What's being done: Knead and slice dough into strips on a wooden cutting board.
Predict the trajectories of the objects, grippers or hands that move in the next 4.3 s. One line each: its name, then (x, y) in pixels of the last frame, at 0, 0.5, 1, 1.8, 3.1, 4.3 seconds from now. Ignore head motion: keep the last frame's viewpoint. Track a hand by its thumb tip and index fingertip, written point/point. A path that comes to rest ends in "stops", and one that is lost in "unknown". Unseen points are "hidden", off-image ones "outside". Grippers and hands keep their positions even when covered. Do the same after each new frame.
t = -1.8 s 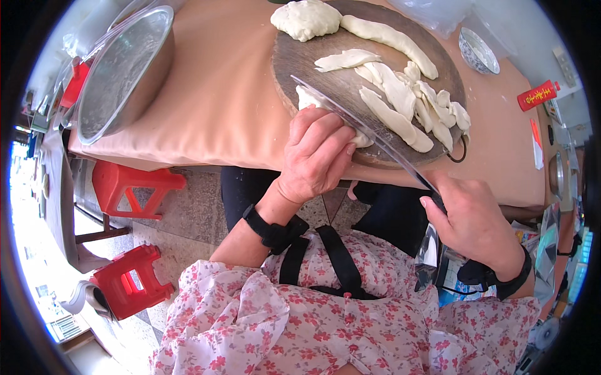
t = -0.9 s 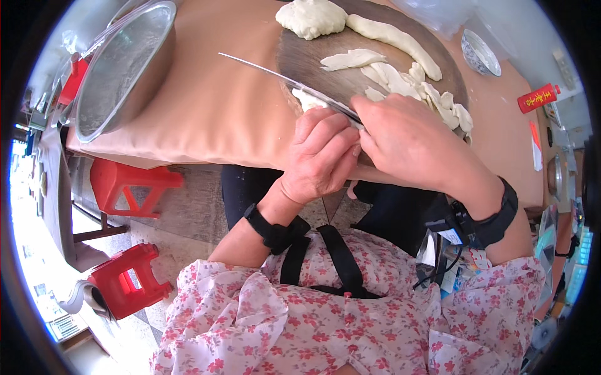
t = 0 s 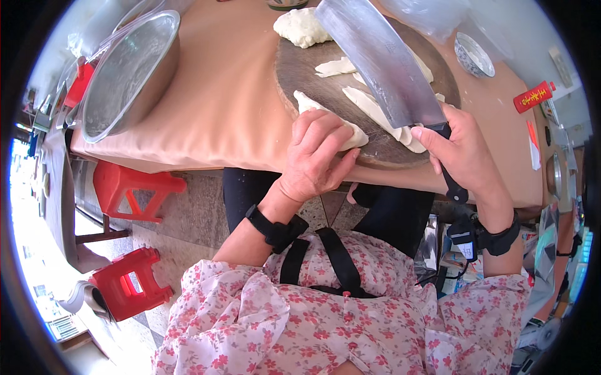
steel cleaver with black handle: (391, 75) (401, 89) (403, 98) (410, 92) (415, 95) (421, 94)
wedge-shaped dough chunk: (331, 120) (330, 120) (314, 25) (346, 60) (352, 39) (350, 45)
left hand: (349, 148)/(352, 130) (336, 146)/(344, 130) (313, 36)/(303, 20) (344, 80)/(347, 56) (343, 46)/(352, 32) (359, 47)/(400, 82)
right hand: (413, 129)/(410, 120) (409, 127)/(404, 128) (410, 135)/(403, 137) (414, 138)/(408, 142) (416, 141)/(408, 141) (423, 144)/(417, 146)

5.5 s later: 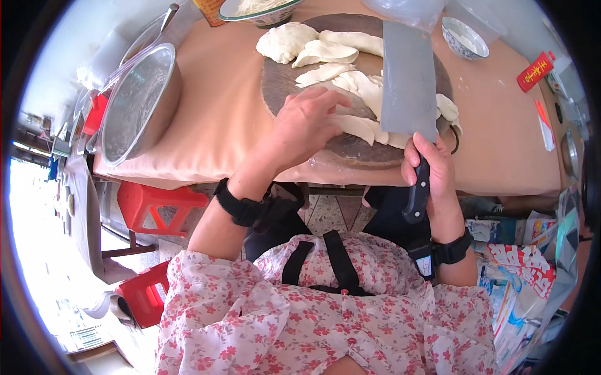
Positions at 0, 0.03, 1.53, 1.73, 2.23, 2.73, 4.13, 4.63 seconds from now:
steel cleaver with black handle: (409, 92) (409, 92) (394, 98) (394, 98) (429, 104) (413, 112) (413, 113) (433, 109)
stack of flat dough slices: (362, 128) (359, 129) (298, 102) (310, 96) (354, 110) (300, 95) (359, 128) (354, 130)
left hand: (338, 129)/(341, 113) (335, 129)/(340, 112) (258, 100)/(265, 83) (278, 95)/(285, 76) (330, 105)/(336, 88) (252, 89)/(259, 75) (343, 134)/(351, 110) (328, 123)/(341, 106)
right hand: (418, 133)/(412, 139) (418, 133)/(412, 139) (398, 138)/(396, 144) (398, 139)/(397, 144) (429, 151)/(425, 154) (416, 155)/(413, 158) (416, 154)/(413, 157) (434, 161)/(430, 163)

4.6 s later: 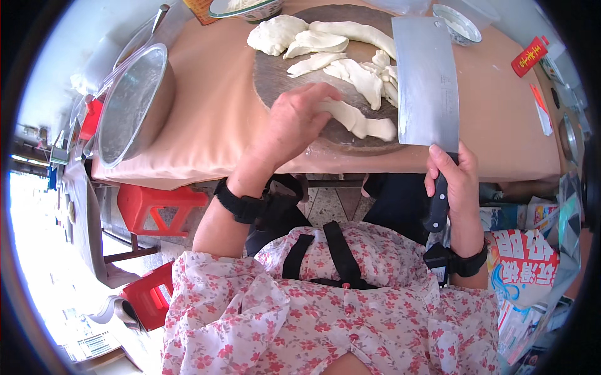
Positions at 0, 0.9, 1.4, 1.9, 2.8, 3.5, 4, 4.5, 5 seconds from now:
steel cleaver with black handle: (428, 94) (415, 116) (421, 117) (422, 116) (415, 110) (410, 112) (408, 116) (389, 121) (373, 128)
stack of flat dough slices: (349, 117) (325, 95) (342, 111) (339, 100) (356, 113) (345, 122) stops
left hand: (322, 113)/(335, 95) (307, 75)/(310, 65) (330, 107)/(329, 92) (320, 98)/(324, 87) (339, 121)/(358, 101) (325, 101)/(322, 89) (319, 113)/(323, 102) (349, 144)/(349, 121) (357, 147)/(355, 132)
right hand: (432, 145)/(428, 149) (427, 173)/(422, 171) (429, 175)/(424, 171) (431, 176)/(426, 171) (428, 175)/(426, 162) (428, 177)/(428, 165) (430, 184)/(432, 170) (430, 188)/(433, 168) (429, 192)/(429, 167)

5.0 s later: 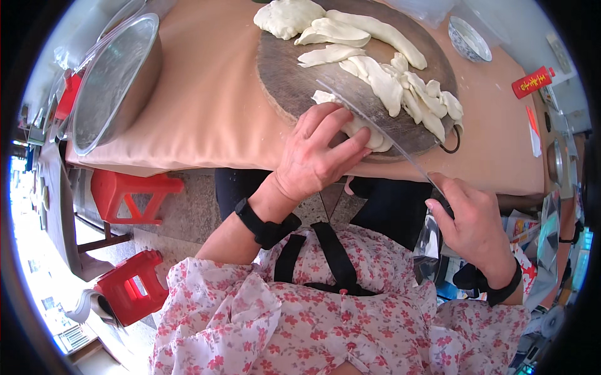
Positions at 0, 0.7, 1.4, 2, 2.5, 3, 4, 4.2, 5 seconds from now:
steel cleaver with black handle: (383, 133) (368, 127) (381, 117) (377, 132) (353, 119) (349, 110) (369, 131) (364, 132) (356, 112)
right hand: (432, 205)/(435, 181) (418, 191)/(418, 169) (427, 177)/(426, 160) (432, 202)/(433, 181) (411, 181)/(410, 161) (407, 169)/(410, 155) (427, 206)/(426, 182) (422, 203)/(421, 180) (410, 172)/(413, 158)

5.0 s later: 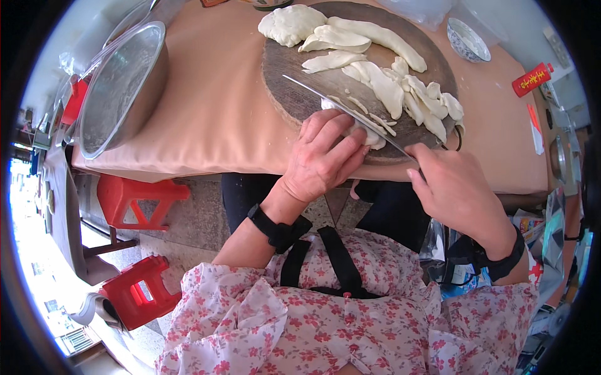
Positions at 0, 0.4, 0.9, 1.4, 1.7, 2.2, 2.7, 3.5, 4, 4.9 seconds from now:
steel cleaver with black handle: (359, 116) (380, 123) (382, 139) (340, 109) (336, 105) (387, 126) (377, 137) (327, 103) (377, 120) (373, 135)
right hand: (414, 173)/(416, 160) (433, 191)/(436, 173) (433, 202)/(435, 183) (396, 164)/(399, 152) (396, 158)/(403, 149) (433, 189)/(436, 172) (432, 204)/(434, 184) (385, 153)/(391, 144) (426, 177)/(430, 164) (433, 205)/(432, 181)

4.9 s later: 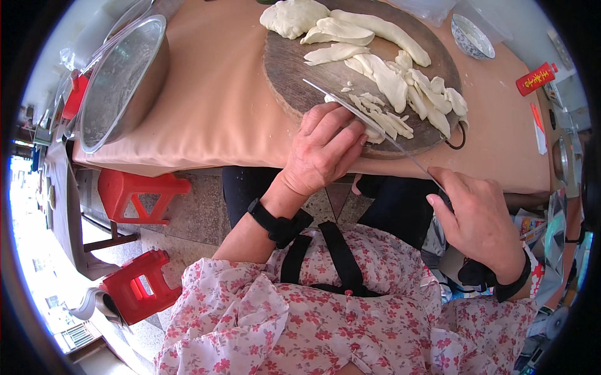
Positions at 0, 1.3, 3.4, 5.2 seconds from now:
steel cleaver with black handle: (376, 129) (334, 104) (379, 129) (380, 131)
right hand: (436, 202)/(435, 178) (401, 160)/(403, 148) (435, 201)/(438, 182) (433, 203)/(438, 183)

